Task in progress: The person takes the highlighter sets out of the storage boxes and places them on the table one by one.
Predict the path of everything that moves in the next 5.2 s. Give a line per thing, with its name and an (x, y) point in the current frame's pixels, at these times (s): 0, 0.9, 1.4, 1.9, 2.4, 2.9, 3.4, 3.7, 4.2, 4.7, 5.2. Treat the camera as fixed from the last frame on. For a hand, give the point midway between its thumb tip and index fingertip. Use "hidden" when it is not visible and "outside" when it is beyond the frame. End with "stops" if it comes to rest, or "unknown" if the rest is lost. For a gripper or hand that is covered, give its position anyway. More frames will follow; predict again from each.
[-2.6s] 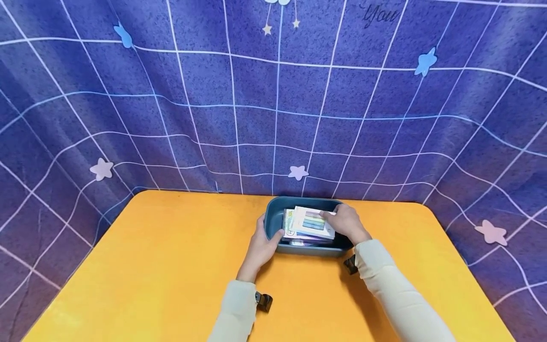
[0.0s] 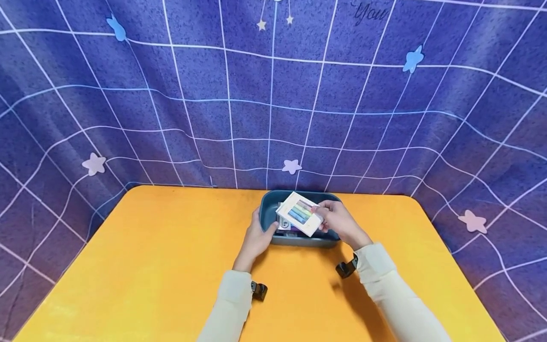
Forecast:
white cardboard box of highlighters: (301, 214) (299, 210) (300, 209) (302, 209) (301, 209) (302, 210) (300, 214) (298, 216) (297, 221) (297, 222) (292, 232)
right hand: (308, 212) (306, 210) (306, 210) (309, 212) (308, 212) (309, 214) (306, 217) (305, 219) (302, 222) (302, 226) (299, 232)

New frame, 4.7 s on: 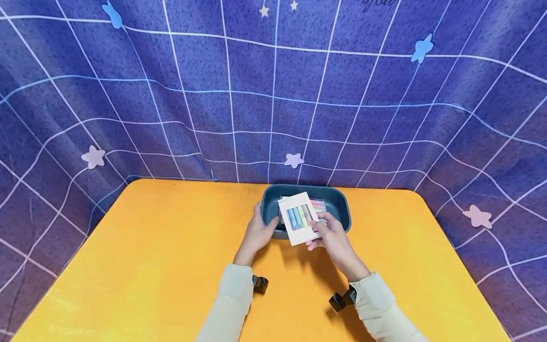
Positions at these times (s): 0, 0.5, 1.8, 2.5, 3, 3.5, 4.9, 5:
white cardboard box of highlighters: (299, 218) (295, 227) (292, 240) (291, 244) (290, 248) (290, 253) (286, 263) (286, 263)
right hand: (304, 221) (301, 228) (296, 245) (296, 250) (294, 254) (293, 258) (289, 268) (289, 269)

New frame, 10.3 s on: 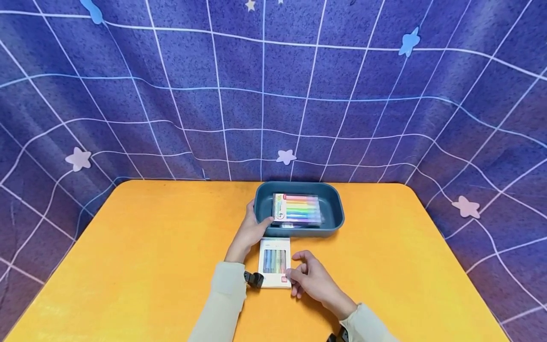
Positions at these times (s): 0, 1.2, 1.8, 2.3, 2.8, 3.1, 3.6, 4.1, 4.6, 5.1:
right hand: (282, 265) (291, 247) (294, 228) (295, 222) (300, 212) (299, 209) (301, 207) (301, 202) (304, 197) (305, 196)

